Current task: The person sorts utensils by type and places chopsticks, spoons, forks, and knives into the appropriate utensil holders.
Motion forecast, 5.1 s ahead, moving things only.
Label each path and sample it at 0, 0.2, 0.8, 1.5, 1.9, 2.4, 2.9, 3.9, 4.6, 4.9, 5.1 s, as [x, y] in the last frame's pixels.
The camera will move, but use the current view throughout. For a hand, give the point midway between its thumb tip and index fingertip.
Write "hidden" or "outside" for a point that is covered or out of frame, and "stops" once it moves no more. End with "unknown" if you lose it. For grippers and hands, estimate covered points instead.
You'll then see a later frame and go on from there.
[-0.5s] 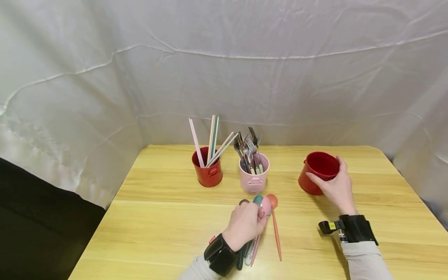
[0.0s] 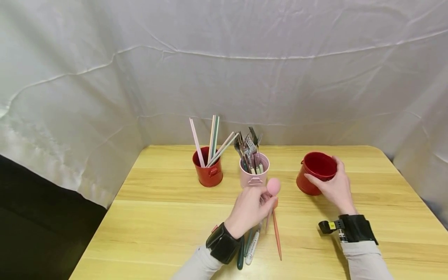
pink spoon: [270, 202] [277, 192] [285, 171] [306, 158] [305, 156] [304, 166] stops
gold spoon with dark green handle: [242, 247] [242, 247] [242, 247] [242, 247] [242, 247] [242, 247] [242, 247] [246, 234] [246, 233] [242, 233] [241, 233]
left hand: [276, 200] [280, 190] [296, 168] [306, 163] [307, 159] [301, 170] [275, 187] [246, 224] stops

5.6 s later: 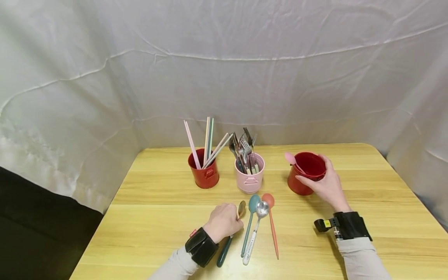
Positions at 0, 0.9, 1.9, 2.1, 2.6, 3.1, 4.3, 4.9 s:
gold spoon with dark green handle: [232, 233] [233, 231] [263, 209] [271, 194] [284, 168] [290, 153] [297, 167] [297, 174]
left hand: [238, 224] [238, 222] [270, 198] [277, 189] [287, 165] [292, 152] [299, 168] [283, 187]

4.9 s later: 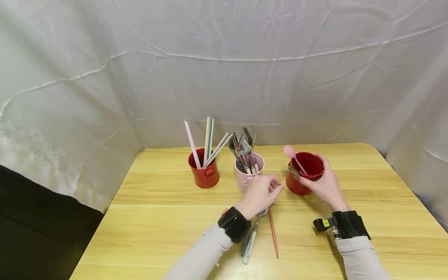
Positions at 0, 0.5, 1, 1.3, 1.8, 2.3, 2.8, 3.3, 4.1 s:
teal spoon: [246, 239] [246, 239] [246, 239] [246, 239] [247, 224] [246, 223] [244, 223] [242, 222] [251, 216]
left hand: [283, 186] [260, 202] [249, 214] [248, 219] [250, 223] [249, 221] [247, 222] [244, 221] [253, 212]

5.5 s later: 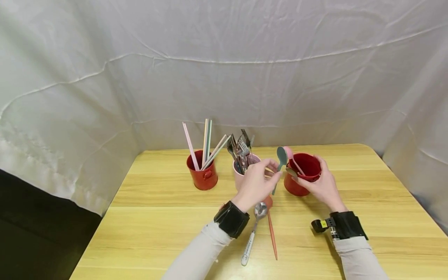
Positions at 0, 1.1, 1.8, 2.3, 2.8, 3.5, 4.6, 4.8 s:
teal spoon: [279, 170] [288, 153] [289, 156] [291, 165] stops
left hand: [281, 171] [292, 152] [292, 156] [292, 163] [281, 173] [262, 199] [258, 231] [257, 231]

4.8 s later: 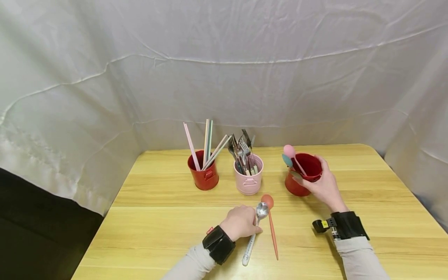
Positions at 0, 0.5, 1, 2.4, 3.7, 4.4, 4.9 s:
silver spoon with white handle: [254, 233] [253, 232] [251, 231] [259, 210] [278, 164] [288, 155] [292, 161]
left hand: [258, 231] [256, 228] [255, 227] [263, 205] [281, 162] [289, 152] [293, 157]

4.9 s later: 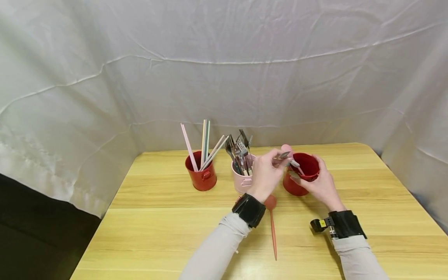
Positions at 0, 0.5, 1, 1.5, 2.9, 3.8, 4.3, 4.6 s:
silver spoon with white handle: [290, 160] [291, 166] [299, 175] stops
left hand: [291, 157] [291, 163] [286, 172] [279, 185] [280, 221] [278, 230] [274, 225] [274, 220]

